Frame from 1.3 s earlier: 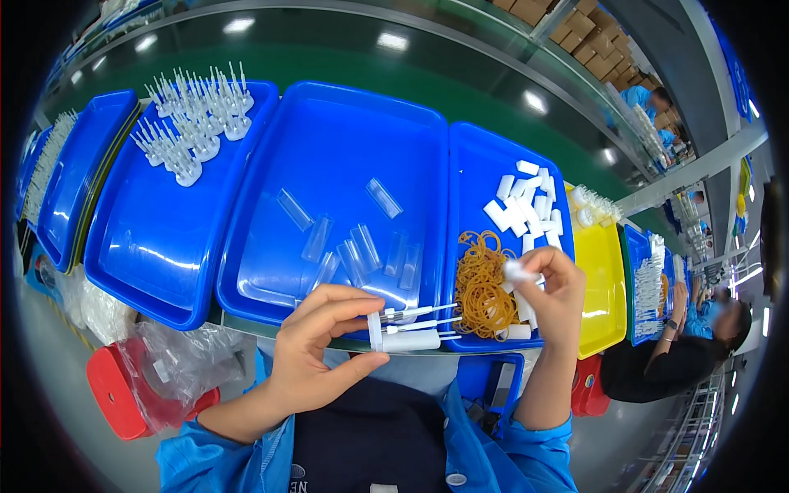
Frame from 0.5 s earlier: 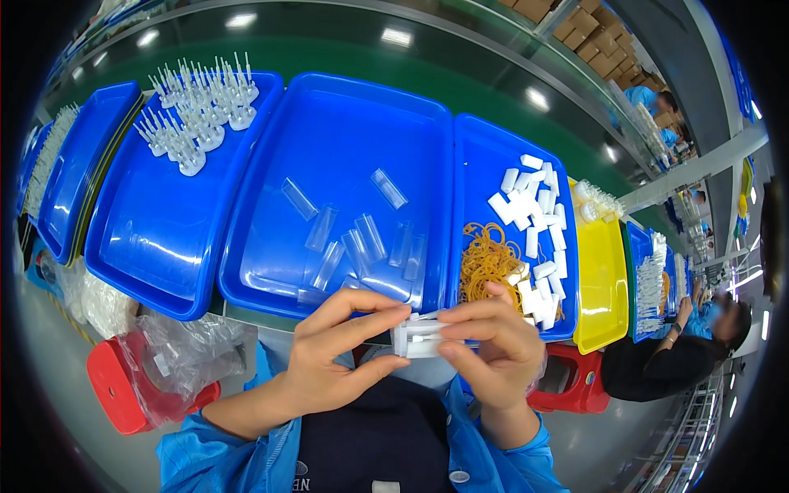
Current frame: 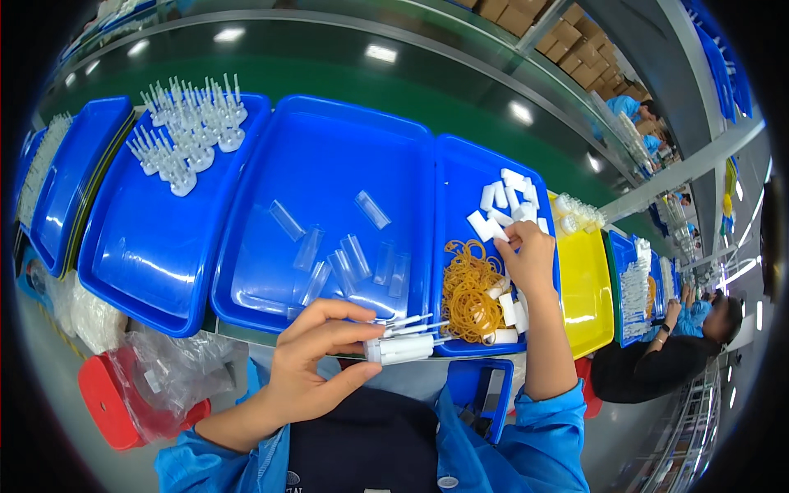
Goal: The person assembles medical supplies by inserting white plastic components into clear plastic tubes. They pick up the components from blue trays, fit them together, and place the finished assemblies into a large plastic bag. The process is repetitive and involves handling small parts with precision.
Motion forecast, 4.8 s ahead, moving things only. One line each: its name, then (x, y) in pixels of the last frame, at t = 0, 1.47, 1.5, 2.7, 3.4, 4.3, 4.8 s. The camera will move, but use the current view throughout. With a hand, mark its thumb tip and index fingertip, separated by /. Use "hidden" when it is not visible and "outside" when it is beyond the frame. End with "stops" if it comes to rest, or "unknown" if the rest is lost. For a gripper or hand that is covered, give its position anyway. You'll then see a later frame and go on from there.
white plastic base with pins: (387, 343) (377, 339) (378, 339) (386, 340) (378, 340) (380, 347) (370, 342)
white plastic wedge piece: (498, 232) (434, 334) (434, 332) (405, 337) (396, 341) hidden hidden
white plastic wedge piece: (480, 226) (480, 226) (480, 226) (469, 226) (455, 316) (393, 327) (375, 323)
white plastic wedge piece: hidden hidden hidden hidden (494, 218) (498, 215) (502, 245)
left hand: (375, 366)/(379, 326) (364, 361)/(368, 317) (364, 360)/(368, 317) (375, 363)/(378, 321) (373, 368)/(369, 318) (374, 369)/(372, 331) (366, 369)/(362, 319)
right hand: (499, 243)/(507, 238) (454, 344)/(451, 320) (454, 343)/(452, 321) (486, 239)/(489, 224) (474, 315)/(482, 312) (506, 229)/(510, 220) (492, 259)/(504, 254)

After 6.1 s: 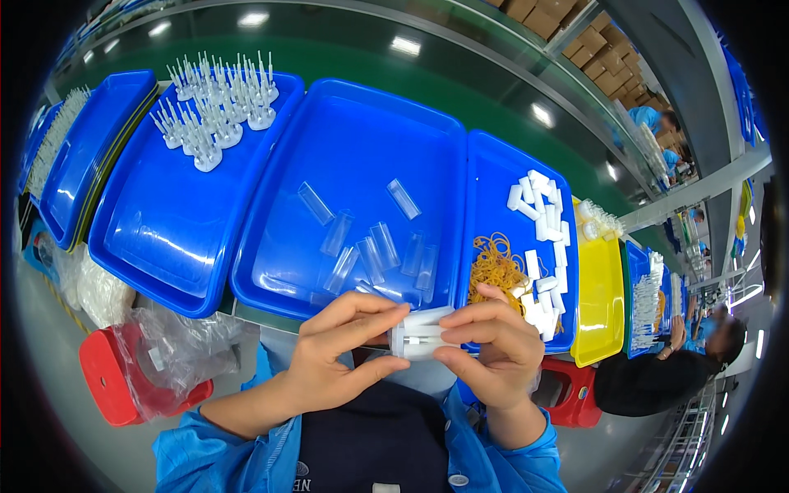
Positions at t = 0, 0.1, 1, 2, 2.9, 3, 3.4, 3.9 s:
white plastic base with pins: (408, 336) (401, 333) (322, 287) (364, 302) (369, 305) (371, 307) (381, 307) (387, 305)
clear plastic tube: (428, 267) (428, 267) (428, 269) (464, 305) (437, 312) (438, 312) (444, 301) (421, 282)
left hand: (404, 362)/(408, 309) (399, 360)/(399, 305) (310, 317)/(309, 269) (358, 331)/(362, 294) (369, 335)/(371, 299) (371, 335)/(378, 302) (379, 341)/(382, 298) (395, 339)/(374, 299)
right hand: (432, 354)/(446, 339) (427, 349)/(441, 336) (415, 266)/(418, 247) (473, 304)/(480, 286) (434, 317)/(453, 302) (434, 316)/(455, 304) (428, 306)/(461, 271) (361, 324)/(441, 277)

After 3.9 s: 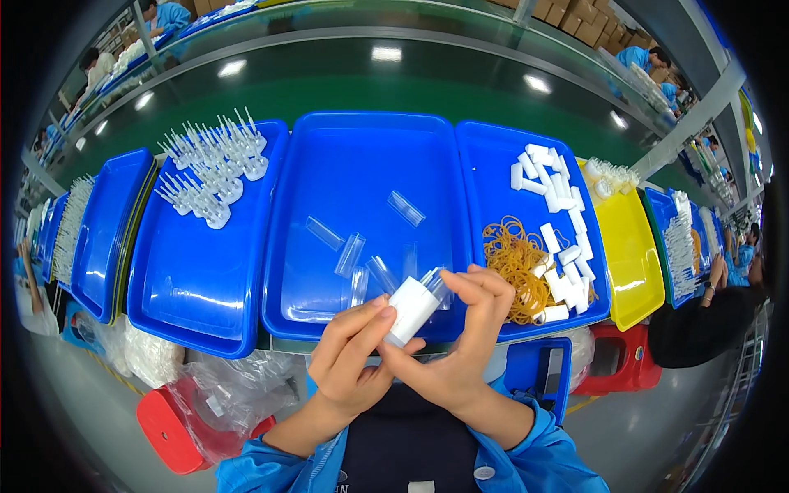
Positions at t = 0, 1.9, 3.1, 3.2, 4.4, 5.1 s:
white plastic base with pins: (406, 313) (382, 319) (397, 323) (398, 322) (357, 278) (382, 314)
clear plastic tube: hidden (473, 293) (459, 313) (458, 314) hidden hidden
clear plastic tube: hidden (428, 247) (428, 247) (428, 247) (428, 247) (483, 301)
left hand: (422, 343)/(390, 310) (384, 344)/(377, 303) (400, 351)/(407, 320) (401, 351)/(408, 319) (371, 310)/(345, 271) (380, 341)/(370, 300)
right hand: (385, 335)/(449, 276) (483, 292)/(481, 273) (465, 315)/(471, 292) (464, 315)/(469, 290) (427, 303)/(448, 252) (498, 294)/(481, 271)

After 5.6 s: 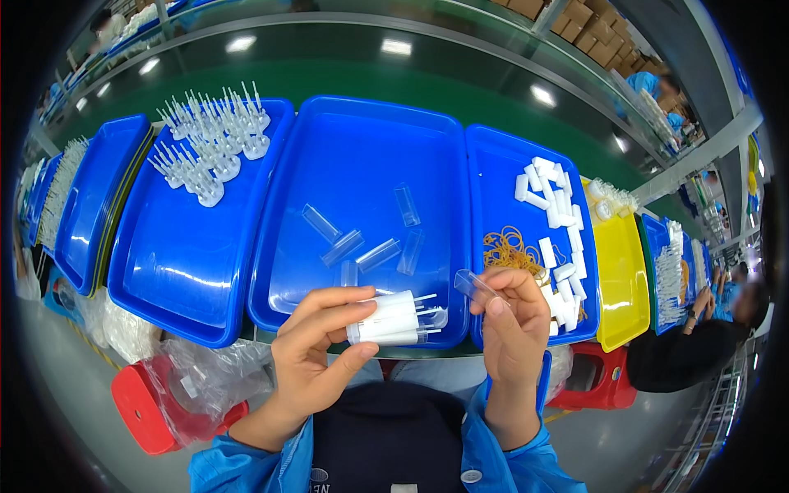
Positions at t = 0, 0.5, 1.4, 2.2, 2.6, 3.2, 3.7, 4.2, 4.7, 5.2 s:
white plastic base with pins: (381, 320) (382, 319) (386, 322) (338, 278) (308, 274) (358, 305) (375, 322) (379, 322) (379, 319) (398, 317)
clear plastic tube: (478, 291) (471, 306) (447, 323) hidden hidden hidden hidden hidden hidden hidden
clear plastic tube: (349, 274) (349, 274) (349, 274) (350, 288) (350, 296) (476, 304) (471, 305) (448, 322) (444, 319) (448, 297)
left hand: (375, 345)/(370, 304) (377, 345)/(373, 305) (385, 349)/(397, 322) (354, 313)/(315, 259) (311, 305)/(287, 254) (358, 334)/(351, 287) (374, 351)/(371, 307) (376, 351)/(375, 310) (380, 346)/(392, 320) (398, 341)/(394, 308)
right hand: (487, 303)/(492, 282) (489, 311)/(502, 283) (457, 329)/(471, 304) (411, 320)/(435, 270) (365, 330)/(365, 306) (479, 315)/(474, 292) (484, 306)/(482, 284) (461, 321)/(460, 302) (454, 323)/(457, 302) (417, 327)/(467, 265)

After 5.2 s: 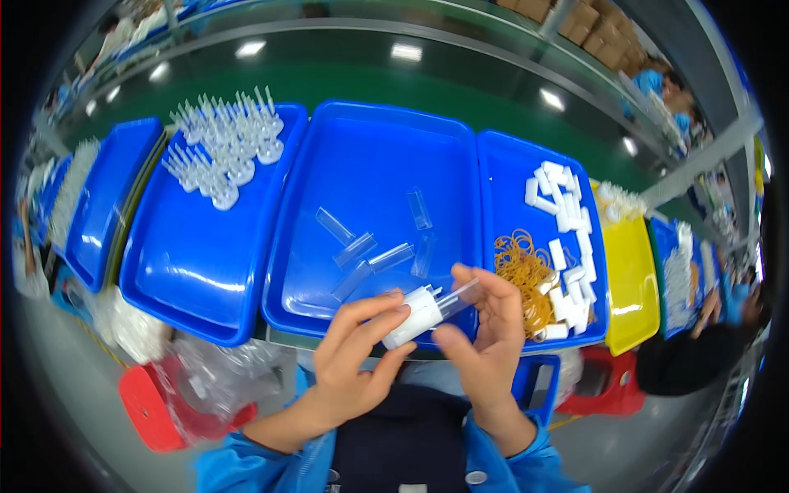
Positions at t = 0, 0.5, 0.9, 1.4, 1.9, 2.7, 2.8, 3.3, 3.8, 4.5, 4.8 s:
white plastic base with pins: (408, 319) (404, 319) (322, 281) (370, 310) (392, 332) (389, 330) (390, 331) (386, 324) (389, 327) (398, 326) (403, 319)
clear plastic tube: (457, 299) (434, 290) hidden hidden hidden hidden hidden hidden hidden hidden hidden
clear plastic tube: (423, 256) (423, 256) (423, 256) (458, 306) (468, 308) (454, 324) (453, 325) (449, 324) (453, 323) (458, 314) (447, 293)
left hand: (408, 343)/(403, 311) (409, 344)/(379, 304) (331, 311)/(306, 267) (374, 338)/(364, 293) (392, 360)/(390, 321) (390, 358)/(387, 317) (391, 357)/(388, 317) (388, 352)/(389, 317) (391, 354)/(398, 326) (396, 351)/(403, 323) (404, 343)/(389, 301)
right hand: (426, 329)/(475, 268) (387, 345)/(441, 284) (414, 299)/(423, 268) (486, 297)/(473, 277) (477, 307)/(475, 290) (459, 324)/(459, 308) (458, 324)/(459, 309) (450, 323)/(452, 309) (450, 324)/(453, 306) (450, 318)/(470, 292) (416, 326)/(470, 268)

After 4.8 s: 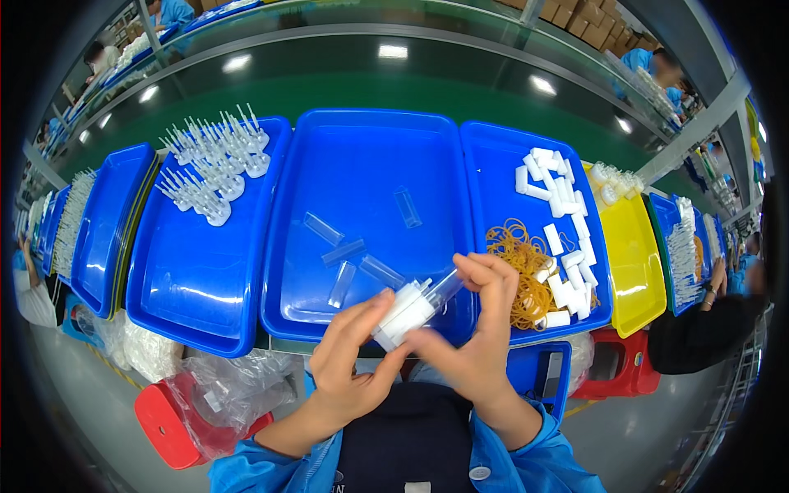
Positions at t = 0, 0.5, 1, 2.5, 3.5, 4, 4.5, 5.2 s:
white plastic base with pins: (401, 317) (387, 304) (361, 290) (401, 333) (404, 351) (445, 352) (624, 250) hidden
clear plastic tube: (444, 288) (408, 273) hidden hidden hidden hidden hidden hidden
yellow rubber band: hidden hidden (544, 300) (545, 297) (419, 350) (422, 342) (611, 241) hidden
left hand: (405, 341)/(385, 299) (394, 328)/(363, 290) (361, 312)/(343, 270) (395, 352)/(398, 311) (408, 376)/(405, 359) (389, 323)/(429, 303) (431, 358)/(438, 309) (261, 269)/(255, 247)
right hand: (414, 323)/(465, 262) (390, 349)/(427, 273) (551, 297)/(556, 296) (549, 309)/(533, 287) (449, 379)/(438, 314) (396, 362)/(418, 302) (586, 249)/(608, 232) (628, 219)/(629, 211)

